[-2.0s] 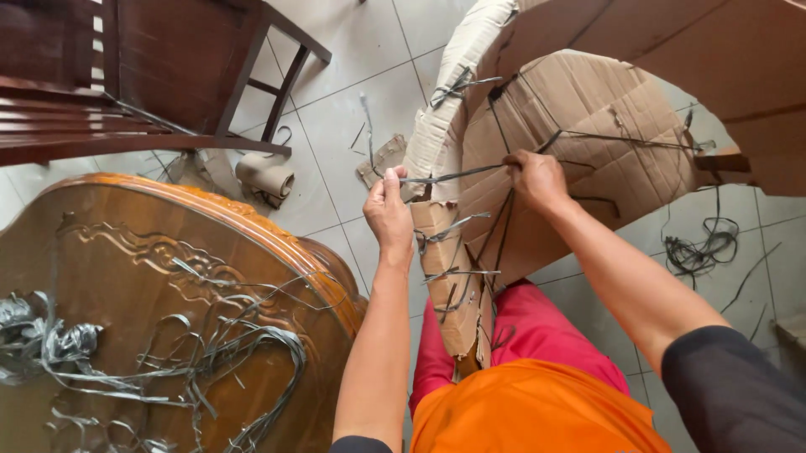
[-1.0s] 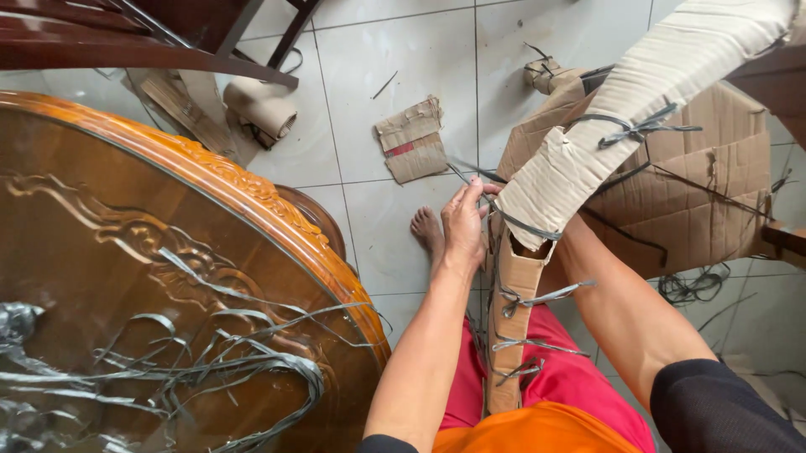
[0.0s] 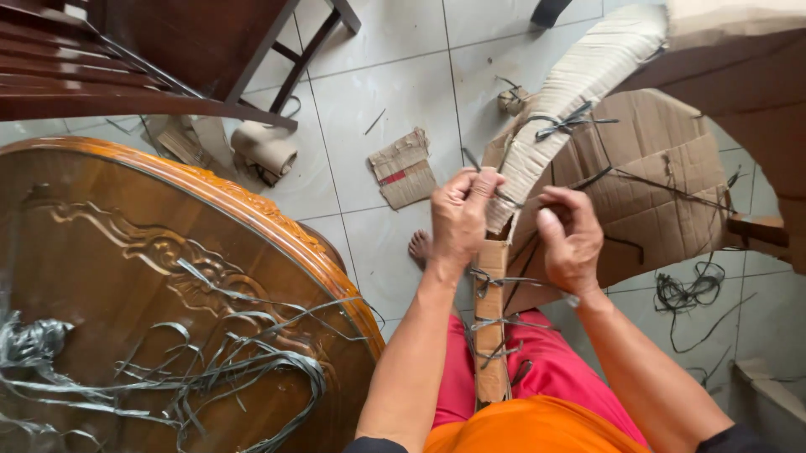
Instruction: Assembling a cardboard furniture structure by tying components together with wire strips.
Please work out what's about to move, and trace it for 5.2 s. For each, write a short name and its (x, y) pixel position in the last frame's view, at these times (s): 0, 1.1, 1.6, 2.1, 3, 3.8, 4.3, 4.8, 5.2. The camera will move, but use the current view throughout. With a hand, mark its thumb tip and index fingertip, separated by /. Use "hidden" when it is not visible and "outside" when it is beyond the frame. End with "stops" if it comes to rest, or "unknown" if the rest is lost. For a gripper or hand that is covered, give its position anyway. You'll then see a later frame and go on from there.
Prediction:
gray plastic tying strip: (506, 199) (524, 210) (504, 204) (517, 208) (510, 192) (511, 195) (506, 192) (513, 194) (512, 200)
left hand: (497, 169)/(505, 181) (513, 170)/(512, 186) (509, 169)/(495, 168) (525, 222)/(518, 210) (481, 192)/(478, 203) (480, 194)/(476, 202) (440, 208)/(454, 195) (501, 187)/(503, 188) (497, 185)/(501, 191)
right hand: (543, 211)/(550, 188) (549, 198)/(536, 184) (532, 219)/(528, 227) (527, 209)/(527, 220) (552, 203)/(560, 213) (561, 200)/(563, 213) (561, 193)/(557, 212) (559, 196)/(559, 215) (551, 209)/(558, 223)

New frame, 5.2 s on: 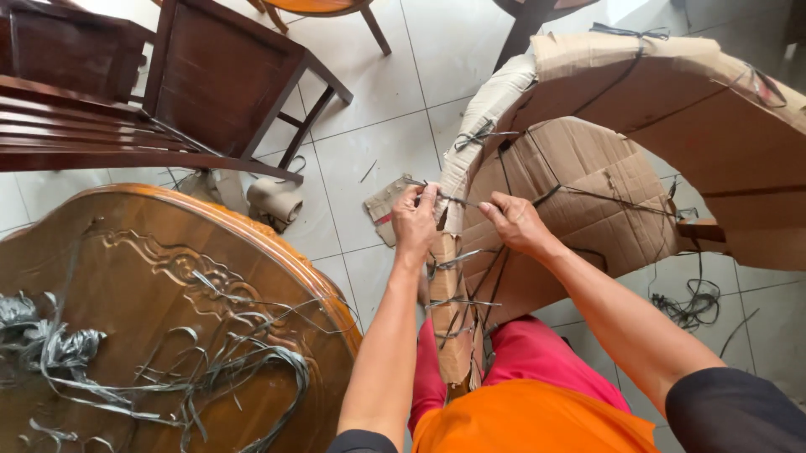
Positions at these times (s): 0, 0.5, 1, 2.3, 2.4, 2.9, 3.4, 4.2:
cardboard-wrapped chair: (560, 186) (560, 186) (560, 186) (560, 186) (560, 186) (560, 186) (560, 186) (582, 209)
gray plastic tying strip: (451, 199) (458, 190) (444, 180) (451, 187) (450, 189) (450, 189) (455, 195) (503, 345)
left hand: (434, 185)/(439, 191) (455, 183)/(457, 181) (449, 178)/(454, 186) (441, 194)/(445, 188) (442, 194)/(447, 192) (447, 194)/(447, 194) (438, 203)/(436, 204) (456, 294)/(449, 289)
right hand: (485, 205)/(494, 217) (464, 179)/(474, 178) (451, 186)/(444, 174) (454, 189)/(455, 193) (452, 188)/(453, 195) (455, 186)/(454, 192) (469, 188)/(474, 194) (446, 380)/(464, 322)

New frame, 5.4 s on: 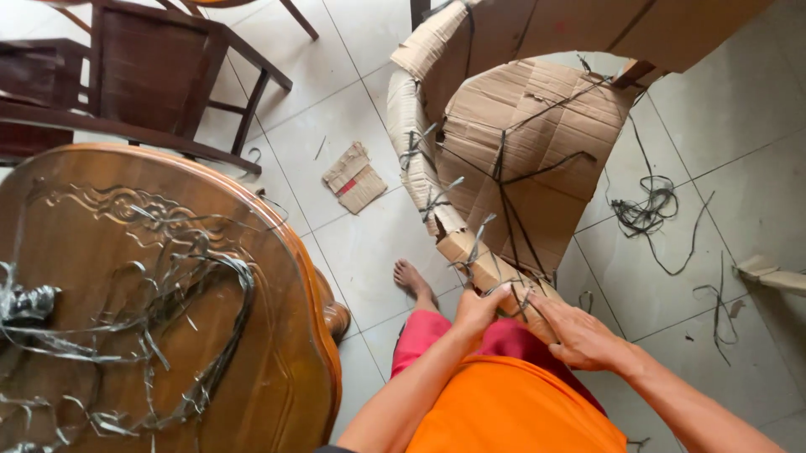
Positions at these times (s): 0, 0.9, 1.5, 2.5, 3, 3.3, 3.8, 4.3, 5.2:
gray plastic tying strip: hidden hidden (192, 286) (197, 324) (315, 167) (371, 158) (447, 87) (429, 104) (399, 204)
left hand: (511, 284)/(488, 282) (252, 309)/(249, 303) (207, 305)/(214, 304) (225, 330)/(226, 331) (231, 292)/(249, 288) (329, 176)/(350, 169) (385, 70)/(394, 69) (373, 47)/(382, 55) (380, 175)/(383, 179)
right hand: (553, 348)/(526, 294) (420, 194)/(444, 180) (389, 194)/(403, 158) (210, 245)/(209, 255) (329, 142)/(315, 146) (349, 170)/(345, 167) (540, 82)/(521, 82) (486, 138)/(478, 141) (436, 194)/(439, 196)

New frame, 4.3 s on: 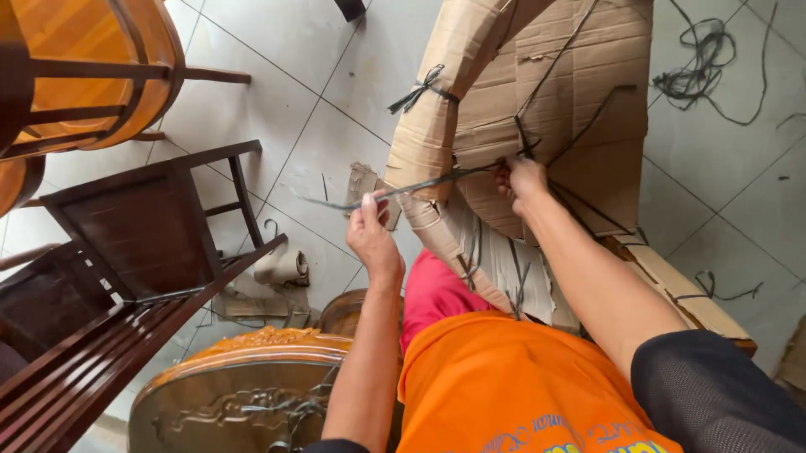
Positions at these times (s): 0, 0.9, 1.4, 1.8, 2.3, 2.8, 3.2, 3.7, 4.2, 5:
gray plastic tying strip: (441, 180) (445, 252) (466, 254) (457, 251) (448, 237) (455, 244) (462, 256) (473, 257) (486, 234) (461, 244)
left hand: (368, 197)/(379, 193) (417, 247)/(423, 250) (422, 206)/(398, 212) (426, 237)/(431, 234) (447, 255)/(449, 250) (437, 251)/(442, 233) (445, 261)/(432, 240) (466, 261)/(425, 232) (478, 245)/(474, 231) (464, 243)/(470, 245)
right hand: (507, 155)/(499, 161) (470, 209)/(472, 205) (475, 212)/(476, 208) (476, 200)/(477, 196) (459, 263)/(453, 247) (469, 225)/(470, 223) (473, 244)/(469, 235) (469, 250)/(461, 261) (481, 234)/(474, 244) (455, 245)/(460, 249)

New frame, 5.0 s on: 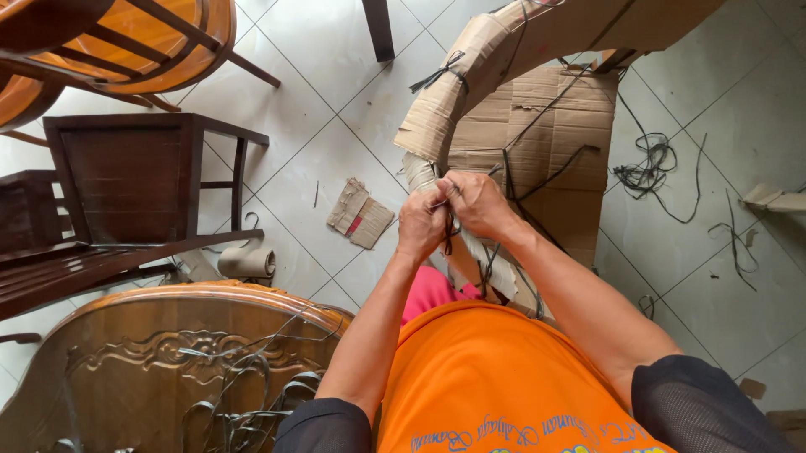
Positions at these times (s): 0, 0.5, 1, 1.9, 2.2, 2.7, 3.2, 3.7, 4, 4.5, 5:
gray plastic tying strip: (445, 193) (433, 179) (423, 182) (428, 200) (433, 196) (443, 191) (441, 182) (432, 188) (429, 186) (425, 186) (432, 193)
left hand: (446, 200)/(451, 203) (431, 178)/(435, 184) (417, 181)/(404, 165) (430, 205)/(428, 215) (412, 208)/(405, 222) (422, 177)/(428, 181) (439, 192)/(441, 186) (428, 185)/(431, 183) (427, 183)/(431, 184) (424, 200)/(410, 177) (427, 200)/(427, 198)
right hand: (441, 180)/(444, 190) (438, 193)/(434, 162) (429, 190)/(426, 186) (433, 195)/(431, 197) (450, 188)/(452, 192) (471, 186)/(470, 192) (453, 162)/(437, 150) (444, 193)/(439, 184) (432, 194)/(430, 178) (428, 191)/(428, 189) (434, 189)/(430, 191)

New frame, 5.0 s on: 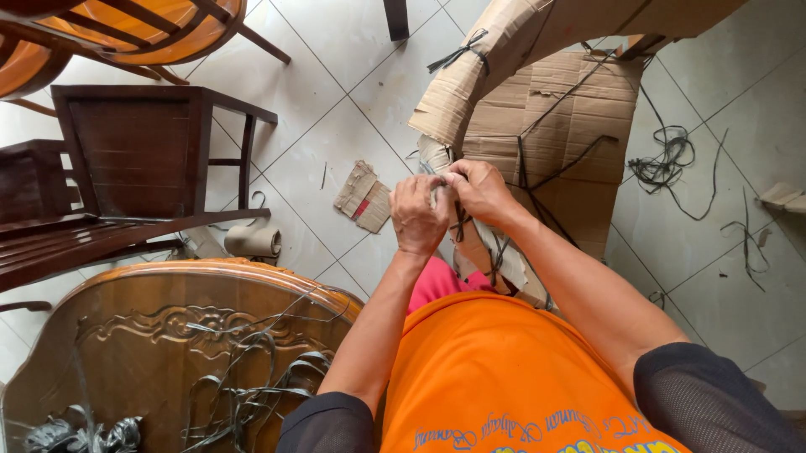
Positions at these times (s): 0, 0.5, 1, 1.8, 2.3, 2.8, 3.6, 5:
gray plastic tying strip: (445, 180) (445, 182) (451, 181) (463, 214) stops
gray plastic tying strip: hidden hidden hidden (307, 402) (307, 402) (278, 439) (512, 281) (518, 195)
left hand: (440, 187)/(440, 185) (443, 188)/(437, 188) (429, 192)/(428, 196) (419, 311)/(419, 304) (359, 398)/(357, 399) outside (430, 357)/(436, 357) (475, 256)/(472, 268)
right hand: (446, 175)/(443, 178) (446, 176)/(442, 179) (465, 167)/(464, 166) (504, 197)/(495, 186) (503, 218)/(494, 210) (499, 237)/(488, 228) (574, 206)/(550, 228) (559, 142)/(542, 141)

